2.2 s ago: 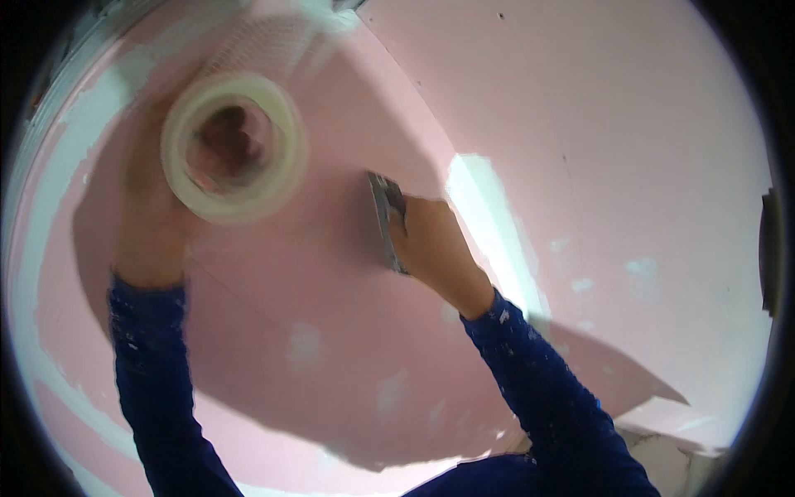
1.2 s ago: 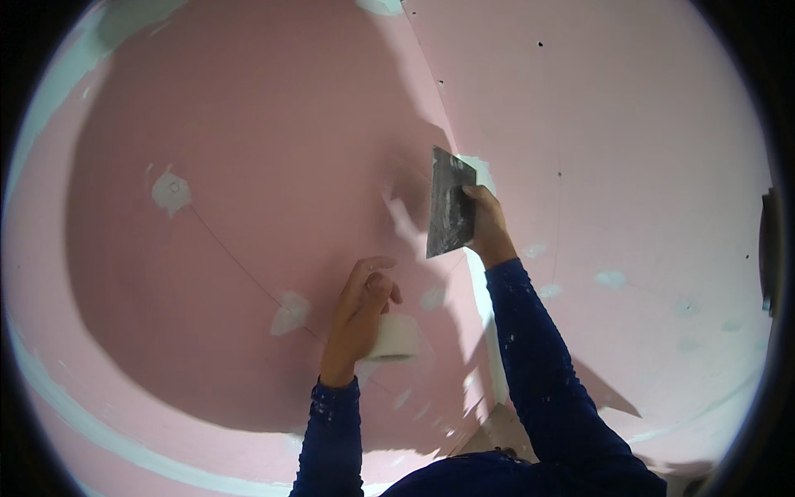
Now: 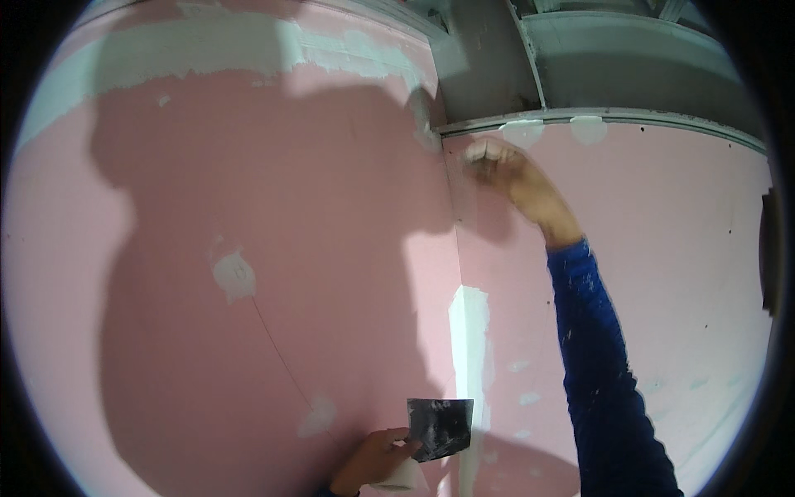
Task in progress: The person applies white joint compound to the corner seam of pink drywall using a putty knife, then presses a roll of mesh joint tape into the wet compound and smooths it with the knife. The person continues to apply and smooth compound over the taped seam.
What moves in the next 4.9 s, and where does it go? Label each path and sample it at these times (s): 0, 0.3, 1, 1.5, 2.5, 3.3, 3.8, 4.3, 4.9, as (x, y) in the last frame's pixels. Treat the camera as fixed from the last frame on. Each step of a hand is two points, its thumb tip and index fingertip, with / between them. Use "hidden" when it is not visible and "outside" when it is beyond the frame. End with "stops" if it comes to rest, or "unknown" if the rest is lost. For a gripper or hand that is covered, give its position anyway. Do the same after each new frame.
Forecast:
short strip of mesh tape: (481, 157) (439, 95) (432, 99) (429, 107) (435, 108) stops
right hand: (472, 173)/(466, 167) (439, 77)/(441, 79) (424, 83)/(430, 88) (424, 109)/(434, 102) (445, 111)/(442, 107) (442, 96)/(443, 91) (428, 78)/(431, 87) (440, 88)/(446, 71) (465, 126)/(453, 103)

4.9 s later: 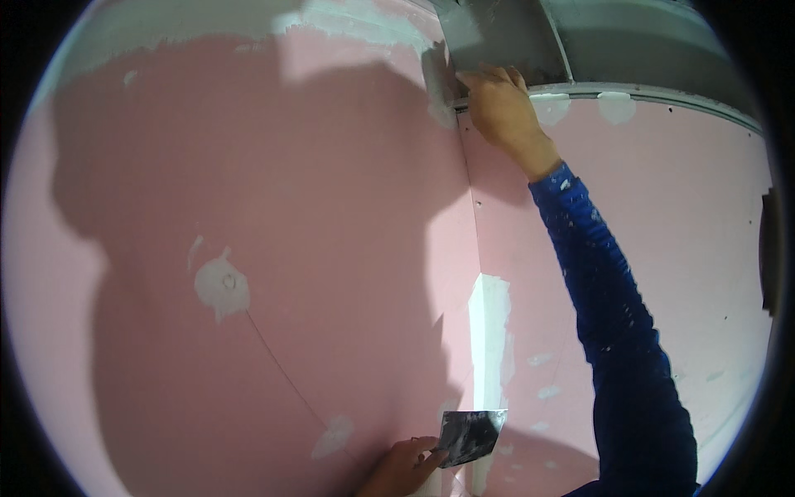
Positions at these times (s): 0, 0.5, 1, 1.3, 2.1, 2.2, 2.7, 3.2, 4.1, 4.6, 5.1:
right hand: (480, 99)/(465, 74) (452, 92)/(459, 88) (454, 94)/(463, 86) (441, 73)/(449, 63) (424, 58)/(434, 56) (426, 58)/(434, 59) (428, 49)/(434, 54) (469, 105)/(445, 70) (465, 122)/(454, 97) (464, 98)/(462, 73) (437, 58)/(438, 54)

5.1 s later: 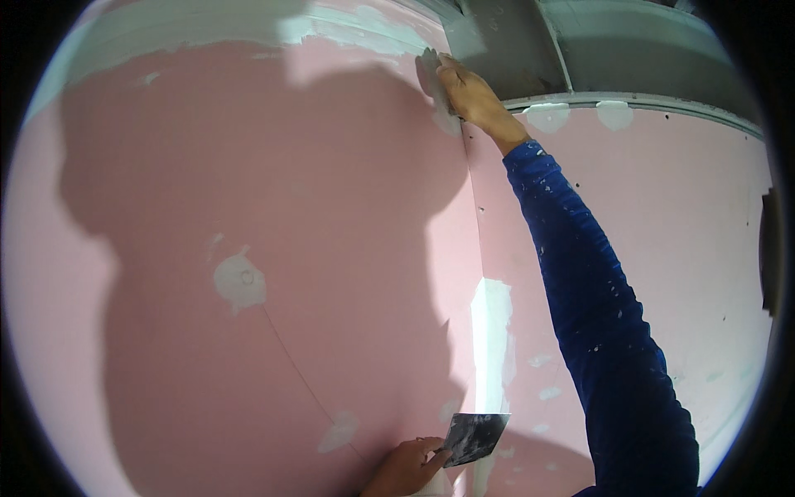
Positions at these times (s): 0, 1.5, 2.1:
right hand: (443, 68)/(442, 64) (439, 55)/(440, 52) (449, 48)/(444, 58)

